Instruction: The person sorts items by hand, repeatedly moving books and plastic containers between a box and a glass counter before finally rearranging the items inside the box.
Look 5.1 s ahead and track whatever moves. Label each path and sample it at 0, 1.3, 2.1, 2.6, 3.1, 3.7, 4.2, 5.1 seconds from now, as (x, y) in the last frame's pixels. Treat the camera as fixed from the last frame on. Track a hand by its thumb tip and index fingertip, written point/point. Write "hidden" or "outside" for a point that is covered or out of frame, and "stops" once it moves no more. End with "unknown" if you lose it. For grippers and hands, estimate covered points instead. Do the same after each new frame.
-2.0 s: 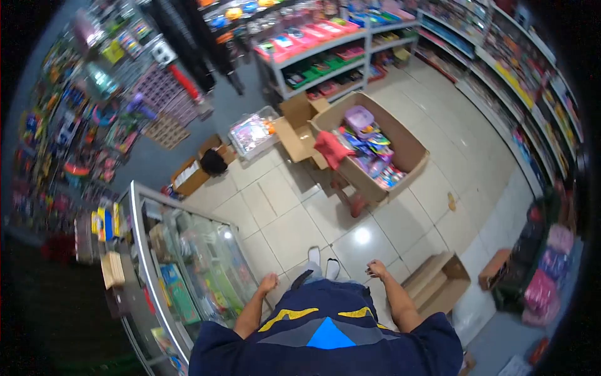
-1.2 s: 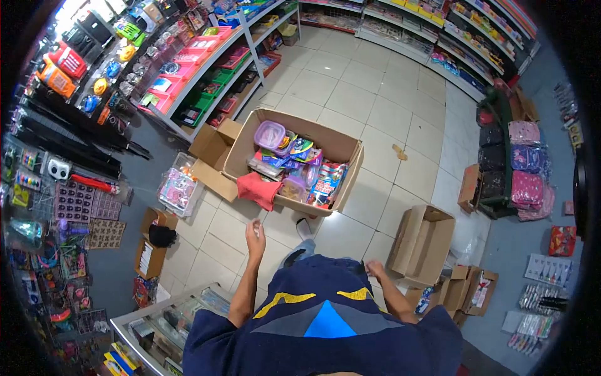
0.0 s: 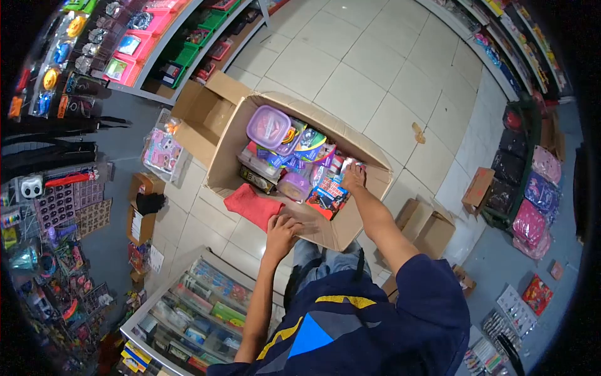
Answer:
stack of blue and red songbooks: (332, 191) (333, 190) (348, 205) (349, 218) (360, 250) (305, 266) (253, 357) outside
left hand: (298, 238)/(302, 226) (298, 235)/(302, 222) (311, 210)/(294, 184) (325, 220)/(326, 203) (336, 249)/(339, 233) (291, 281)/(285, 267) (252, 364)/(253, 358) outside
right hand: (344, 183)/(350, 164) (342, 175)/(345, 172) (367, 194)/(366, 177) (379, 221)/(385, 200) (380, 255)/(382, 244) (315, 257)/(314, 244) (245, 361)/(240, 356) outside

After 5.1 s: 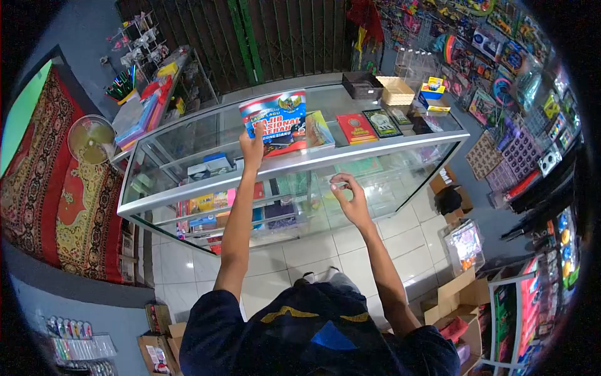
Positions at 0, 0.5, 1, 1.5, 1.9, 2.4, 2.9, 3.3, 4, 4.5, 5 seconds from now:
stack of blue and red songbooks: (275, 123) (274, 118) (224, 217) (254, 206) (260, 145) (264, 133) (273, 134) (274, 136) (276, 136) (276, 135) (282, 136)
left hand: (261, 124)/(264, 126) (273, 126)/(270, 124) (221, 225)/(215, 216) (246, 207)/(245, 205) (257, 153)/(251, 150) (261, 137)/(255, 133) (270, 136)/(264, 133) (266, 133)/(257, 129) (253, 133)/(257, 134) (258, 136)/(264, 136) (252, 192)/(246, 188)
right hand: (334, 189)/(337, 181) (316, 156)/(318, 152) (340, 205)/(337, 203) (372, 258)/(371, 261) (366, 259)/(365, 258) (356, 251)/(357, 254) (352, 275)/(352, 272) (350, 271)/(350, 270) (348, 290)/(348, 287) (354, 270)/(354, 273) (356, 288)/(355, 290)

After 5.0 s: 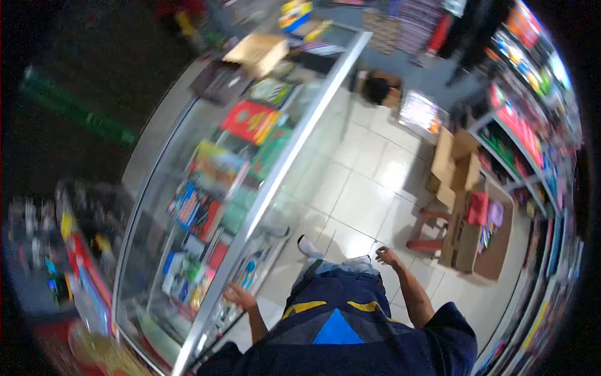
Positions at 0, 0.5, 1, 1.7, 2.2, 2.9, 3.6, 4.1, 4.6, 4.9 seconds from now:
stack of blue and red songbooks: hidden (468, 262) (468, 262) (468, 262) (468, 262) (459, 263) (460, 264) (454, 264) (458, 265) (472, 266)
left hand: (227, 278)/(219, 276) (312, 278)/(305, 272) (397, 234)/(395, 228) (475, 229)/(474, 228) (477, 258)/(471, 260) (454, 255)/(454, 247) (454, 257)/(455, 252) (448, 259)/(446, 252) (454, 261)/(450, 259) (470, 262)/(470, 263)
right hand: (376, 251)/(377, 251) (402, 283)/(401, 283) (399, 310)/(396, 309) (426, 299)/(422, 299) (423, 295)/(418, 295) (406, 301)/(400, 300) (414, 304)/(408, 302) (418, 299)/(412, 298) (421, 302)/(415, 300) (425, 298)/(422, 296)

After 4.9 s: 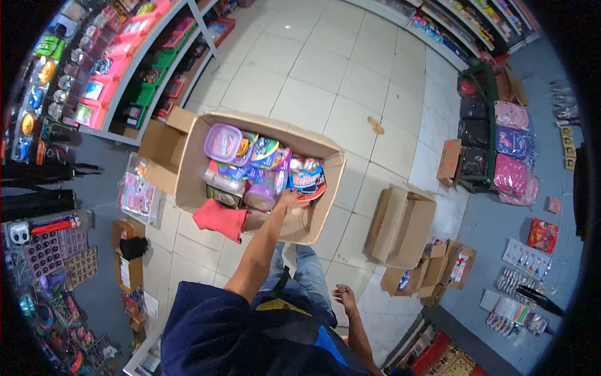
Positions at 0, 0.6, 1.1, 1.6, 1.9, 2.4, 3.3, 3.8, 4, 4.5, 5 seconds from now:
stack of blue and red songbooks: (307, 181) (306, 199) (235, 254) outside outside outside outside outside outside outside outside
left hand: (299, 193)/(301, 190) (292, 222)/(291, 211) (247, 288)/(237, 274) outside outside outside outside outside outside outside outside
right hand: (340, 287)/(337, 287) (348, 264)/(344, 264) (353, 233)/(351, 233) (321, 246)/(321, 243) (307, 269)/(307, 266) (279, 318)/(279, 313) (267, 319)/(270, 316) (260, 320)/(264, 316) (258, 313)/(263, 311) (253, 340)/(256, 338) (272, 339)/(274, 337)

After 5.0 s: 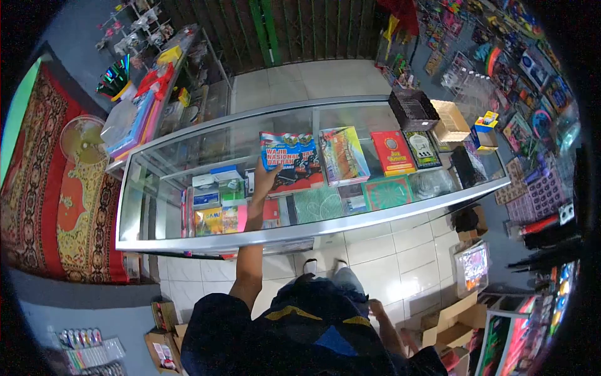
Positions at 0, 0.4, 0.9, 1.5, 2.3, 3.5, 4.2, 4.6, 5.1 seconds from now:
stack of blue and red songbooks: (286, 163) (297, 161) (299, 162) (299, 163) (302, 164) (302, 164) hidden hidden hidden
left hand: (282, 165)/(272, 156) (288, 163)/(277, 153) (290, 160)/(275, 150) (279, 154)/(271, 149) (273, 229)/(272, 227) (376, 311)/(375, 306) (431, 340)/(429, 338) outside outside
right hand: (370, 299)/(367, 300) (367, 303)/(365, 301) (372, 279)/(371, 280) (368, 302)/(367, 301) (361, 320)/(361, 321) outside outside outside/(356, 375) (347, 370)/(346, 367)

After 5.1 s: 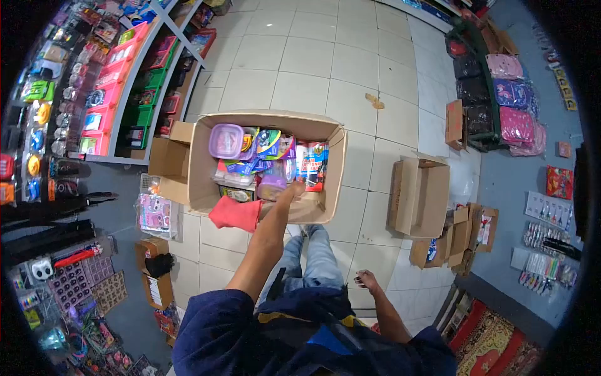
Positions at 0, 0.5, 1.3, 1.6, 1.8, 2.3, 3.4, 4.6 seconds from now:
stack of blue and red songbooks: (313, 166) (312, 166) (312, 165) (311, 165) (310, 167) (313, 161) (317, 166) (227, 296)
left hand: (304, 185)/(303, 188) (304, 184)/(294, 187) (305, 185)/(293, 186) (307, 184)/(295, 185) (310, 187)/(297, 187) (304, 182)/(298, 180) (306, 192)/(308, 182) (243, 298)/(223, 288)
right hand: (358, 272)/(357, 274) (363, 274)/(362, 276) (365, 256)/(363, 258) (365, 256)/(363, 257) (367, 252)/(366, 254) (372, 251)/(369, 252) (367, 231)/(365, 231) (358, 228)/(357, 228)

